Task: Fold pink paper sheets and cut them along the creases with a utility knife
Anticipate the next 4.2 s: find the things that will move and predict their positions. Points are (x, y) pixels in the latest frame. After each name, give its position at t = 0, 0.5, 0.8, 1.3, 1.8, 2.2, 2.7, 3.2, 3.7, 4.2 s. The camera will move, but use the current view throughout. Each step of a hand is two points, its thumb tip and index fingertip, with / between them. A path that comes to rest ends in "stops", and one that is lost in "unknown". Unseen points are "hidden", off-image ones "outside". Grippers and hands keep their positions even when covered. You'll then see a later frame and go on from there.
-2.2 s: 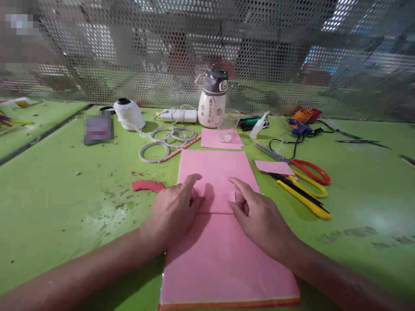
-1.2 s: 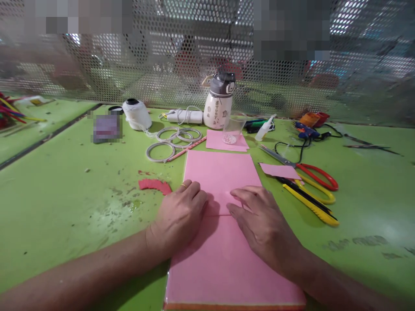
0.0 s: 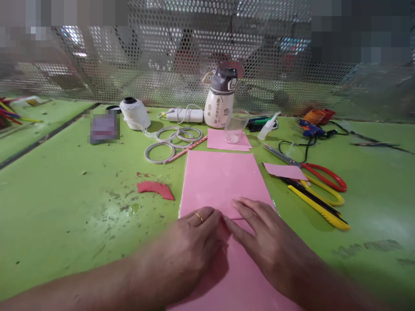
left hand: (217, 244)/(218, 243) (210, 236)/(209, 242) (207, 236)/(202, 243) (205, 235)/(200, 241) (196, 223)/(192, 231) (221, 229)/(226, 222) (228, 205)/(201, 206) (224, 199)/(212, 196) (223, 198)/(215, 195) (222, 197)/(210, 204)
right hand: (251, 236)/(224, 215) (249, 232)/(228, 219) (254, 228)/(243, 217) (256, 228)/(245, 217) (251, 228)/(244, 231) (237, 219)/(236, 224) (255, 212)/(230, 204) (252, 213)/(232, 210) (246, 210)/(243, 216) (243, 210)/(242, 223)

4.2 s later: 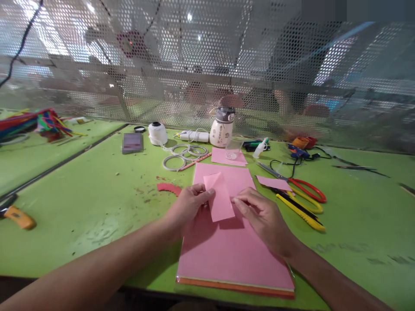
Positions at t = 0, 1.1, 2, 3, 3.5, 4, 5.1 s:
small folded pink paper sheet: (220, 197) (222, 198) (227, 208) (227, 215) (224, 213) (222, 216) (218, 204)
left hand: (221, 189)/(213, 197) (218, 186)/(218, 196) (238, 216)/(219, 183) (219, 206)/(218, 205) (227, 207)/(227, 196) (228, 211)/(222, 197) (217, 191)/(214, 202)
right hand: (236, 199)/(235, 210) (235, 202)/(230, 207) (226, 234)/(222, 199) (246, 201)/(229, 197) (237, 216)/(227, 218) (238, 226)/(225, 226) (232, 213)/(232, 217)

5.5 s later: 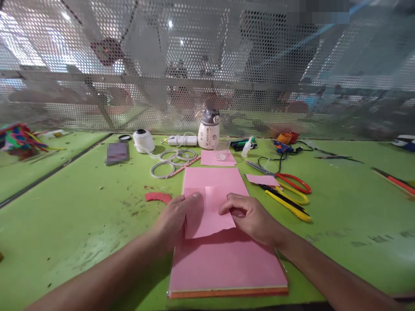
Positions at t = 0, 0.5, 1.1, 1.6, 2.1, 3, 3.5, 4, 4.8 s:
small folded pink paper sheet: (209, 211) (210, 211) (208, 204) (209, 204) (213, 202) (210, 206) (210, 204) (211, 203) (214, 203)
left hand: (203, 193)/(206, 200) (200, 194)/(204, 199) (215, 213)/(215, 208) (218, 220)/(213, 206) (219, 228)/(214, 205) (212, 200)/(218, 206) (221, 226)/(222, 215) (226, 222)/(225, 216) (224, 221)/(216, 220)
right hand: (232, 216)/(220, 217) (231, 212)/(220, 216) (230, 215)/(220, 216) (234, 215)/(218, 217) (223, 218)/(224, 222) (216, 210)/(225, 216) (213, 214)/(224, 218) (216, 214)/(224, 219) (220, 209)/(226, 216)

